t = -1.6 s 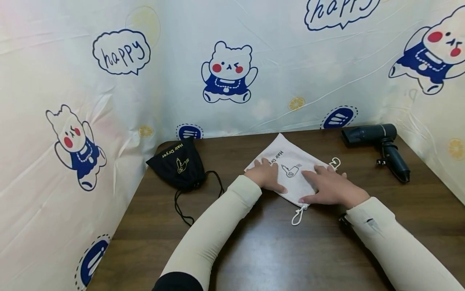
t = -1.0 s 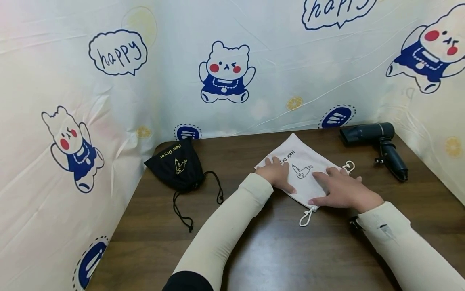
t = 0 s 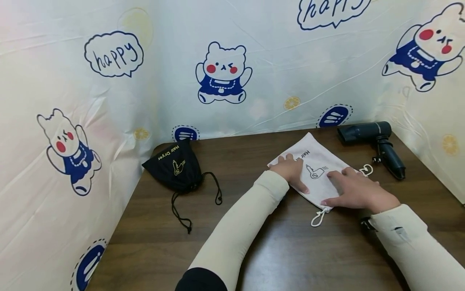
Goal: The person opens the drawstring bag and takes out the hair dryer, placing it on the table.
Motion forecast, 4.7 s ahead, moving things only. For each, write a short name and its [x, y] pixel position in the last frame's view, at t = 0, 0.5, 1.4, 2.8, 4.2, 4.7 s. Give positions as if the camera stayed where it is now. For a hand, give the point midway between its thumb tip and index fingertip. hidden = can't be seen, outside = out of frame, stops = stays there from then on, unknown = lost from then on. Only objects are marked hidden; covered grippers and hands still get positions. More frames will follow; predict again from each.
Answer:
white drawstring bag: [316, 170] [321, 171] [335, 169] [343, 168] stops
left hand: [299, 177] [306, 174] [320, 176] [327, 174] [241, 169] [206, 169]
right hand: [318, 187] [324, 189] [338, 187] [345, 186] [318, 176] [291, 183]

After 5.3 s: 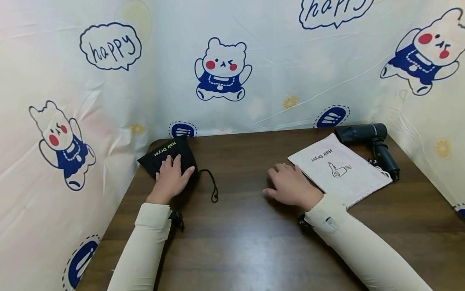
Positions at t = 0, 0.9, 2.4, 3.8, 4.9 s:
black drawstring bag: [171, 162] [172, 162] [185, 165] [196, 166] [212, 169]
left hand: [179, 160] [174, 166] [190, 171] [200, 174] [214, 179]
right hand: [260, 182] [234, 187] [214, 190] [212, 196] [224, 201]

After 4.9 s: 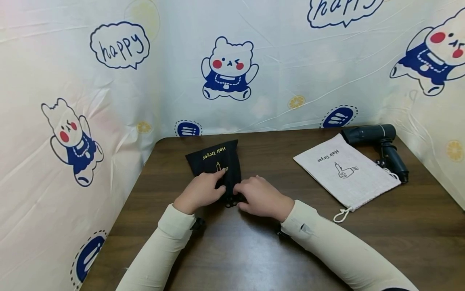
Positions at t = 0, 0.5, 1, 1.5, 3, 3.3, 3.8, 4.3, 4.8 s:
black drawstring bag: [217, 168] [224, 170] [230, 173] [239, 178] [245, 181] [245, 181] [245, 179] stops
left hand: [219, 178] [226, 182] [232, 185] [240, 190] [240, 214] [236, 216] [236, 209] [238, 203] [237, 202]
right hand: [229, 200] [235, 204] [240, 209] [248, 215] [254, 214] [254, 215] [255, 208] [254, 203] [256, 202]

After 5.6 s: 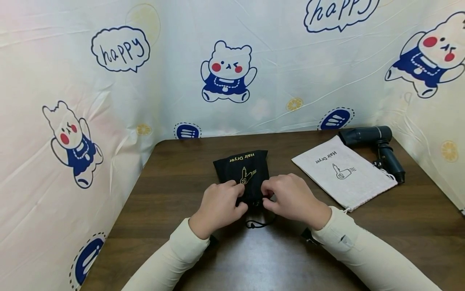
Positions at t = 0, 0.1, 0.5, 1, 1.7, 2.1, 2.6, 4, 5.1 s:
right hand: [259, 199] [259, 199] [260, 198] [262, 197] [264, 194] [265, 193] [266, 193] stops

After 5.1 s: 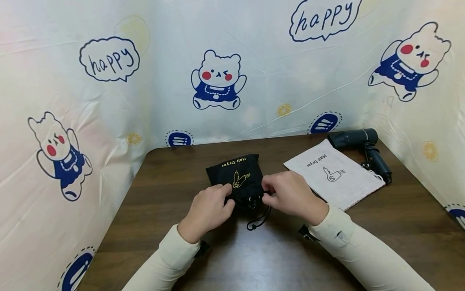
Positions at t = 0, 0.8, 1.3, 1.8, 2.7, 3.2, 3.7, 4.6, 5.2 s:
right hand: [260, 194] [261, 190] [262, 188] [264, 188] [265, 188] [265, 186] [264, 186] [267, 183] [268, 184]

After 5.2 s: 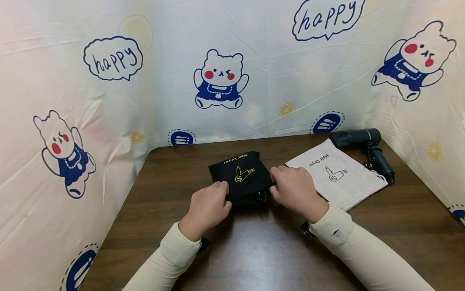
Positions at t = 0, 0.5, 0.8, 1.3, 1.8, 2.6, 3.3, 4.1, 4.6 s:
black drawstring bag: [240, 175] [240, 176] [240, 178] [241, 181] [241, 183] stops
left hand: [219, 198] [218, 198] [218, 202] [221, 207] [220, 213] [219, 215] [220, 191] [225, 160] [225, 159]
right hand: [269, 184] [270, 186] [269, 190] [268, 198] [268, 200] [269, 204] [263, 217] [260, 226] [259, 223]

